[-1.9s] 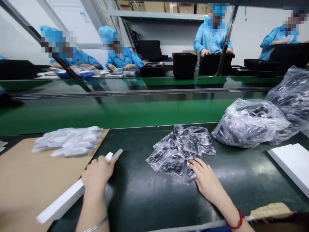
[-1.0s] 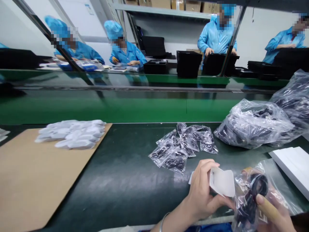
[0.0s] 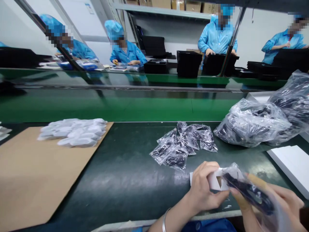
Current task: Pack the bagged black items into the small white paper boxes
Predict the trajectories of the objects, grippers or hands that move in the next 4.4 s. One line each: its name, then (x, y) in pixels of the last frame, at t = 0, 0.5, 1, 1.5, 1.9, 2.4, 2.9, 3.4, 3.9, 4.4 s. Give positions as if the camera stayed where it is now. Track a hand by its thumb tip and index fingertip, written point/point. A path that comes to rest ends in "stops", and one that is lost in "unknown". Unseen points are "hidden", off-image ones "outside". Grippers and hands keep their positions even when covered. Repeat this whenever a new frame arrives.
long white paper box: (211, 180) (215, 179) (215, 177) (214, 174) (211, 175) (207, 172) (196, 171) (225, 183) (285, 177) (282, 171)
bagged black cable: (251, 193) (237, 181) (218, 176) hidden hidden hidden hidden hidden hidden hidden
left hand: (231, 190)/(219, 170) (231, 181)/(219, 166) (225, 180)/(212, 167) (224, 178)/(213, 164) (223, 179)/(211, 164) (219, 174)/(211, 161) (206, 171)/(197, 160) (224, 204)/(219, 205) (205, 177)/(210, 187) (146, 147)/(141, 142)
right hand: (235, 189)/(243, 181) (238, 184)/(245, 174) (228, 187)/(223, 173) (219, 185)/(212, 181) (222, 180)/(213, 169) (218, 181)/(212, 169) (215, 184)/(210, 167) (222, 171)/(218, 163) (279, 179)/(285, 168) (283, 172)/(283, 168)

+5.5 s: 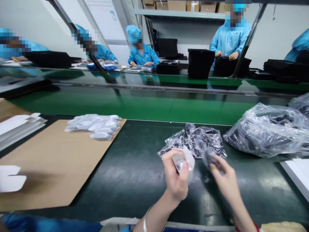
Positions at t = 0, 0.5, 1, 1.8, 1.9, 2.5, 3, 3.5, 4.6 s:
long white paper box: (182, 165) (210, 180) (205, 180) (211, 178) (212, 179) (210, 185) (210, 178) (210, 177) (209, 187)
bagged black cable: (211, 161) (218, 169) (234, 186) (226, 183) (228, 182) (215, 182) (214, 172) (211, 172) hidden
left hand: (185, 162)/(181, 155) (223, 185)/(219, 175) (222, 183)/(218, 172) (221, 176)/(211, 162) (224, 178)/(214, 163) (219, 176)/(215, 166) (222, 177)/(211, 162) (219, 178)/(208, 162) (223, 185)/(217, 170)

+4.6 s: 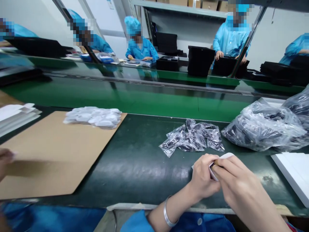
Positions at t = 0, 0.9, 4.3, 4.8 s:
long white paper box: (212, 169) (213, 163) (288, 176) hidden
long white paper box: hidden (120, 151) (138, 137) (202, 149)
left hand: (222, 171)/(218, 157) (227, 168)/(213, 155) (145, 135)/(127, 130) (198, 157)/(193, 148)
right hand: (222, 168)/(212, 177) (226, 161)/(218, 154) (282, 173)/(288, 167) (197, 149)/(198, 137)

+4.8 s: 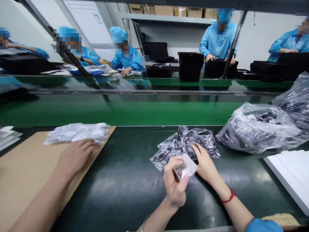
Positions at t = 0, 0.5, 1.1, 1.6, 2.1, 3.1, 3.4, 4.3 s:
long white paper box: (182, 169) (184, 177) (189, 186) (188, 187) (187, 189) (189, 184) (189, 182) (188, 181)
bagged black cable: (193, 152) (208, 146) (226, 175) (233, 181) (209, 177) hidden hidden hidden
left hand: (184, 175)/(179, 163) (190, 177)/(185, 169) (205, 183)/(201, 173) (204, 187)/(195, 178) (213, 187)/(201, 176) (207, 181)/(187, 175) (209, 180)/(190, 173) (206, 179)/(191, 168)
right hand: (190, 158)/(191, 145) (210, 143)/(211, 148) (226, 186)/(227, 175) (228, 184)/(232, 184) (211, 182)/(210, 181) (202, 189)/(195, 182) (211, 176)/(200, 171) (203, 179)/(194, 170)

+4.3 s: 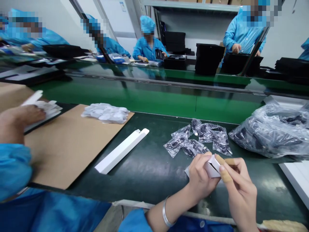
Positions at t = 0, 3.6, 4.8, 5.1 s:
long white paper box: (121, 151) (215, 167) (211, 170) (206, 165)
bagged black cable: hidden (272, 184) (226, 156) (221, 152)
left hand: (221, 171)/(209, 158) (226, 171)/(220, 159) (225, 176)/(213, 152) (211, 164)/(210, 152)
right hand: (220, 170)/(214, 159) (262, 192)/(255, 178) (227, 153)/(224, 147) (223, 151)/(221, 146)

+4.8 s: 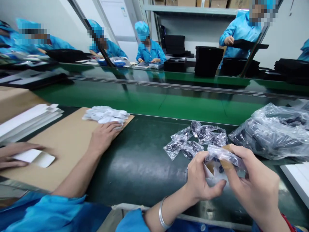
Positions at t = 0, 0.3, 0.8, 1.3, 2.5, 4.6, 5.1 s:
long white paper box: hidden hidden hidden hidden hidden (125, 150) (151, 154)
bagged black cable: (224, 159) (219, 155) (216, 151) (216, 168) (211, 169) hidden hidden
left hand: (224, 178)/(212, 155) (210, 167)/(209, 155) (220, 171)/(209, 154) (215, 179)/(213, 165) (222, 173)/(210, 158) unknown
right hand: (225, 155)/(222, 150) (221, 154)/(218, 149) (216, 149)/(213, 142) (216, 167)/(211, 159) (236, 173)/(226, 159) outside outside

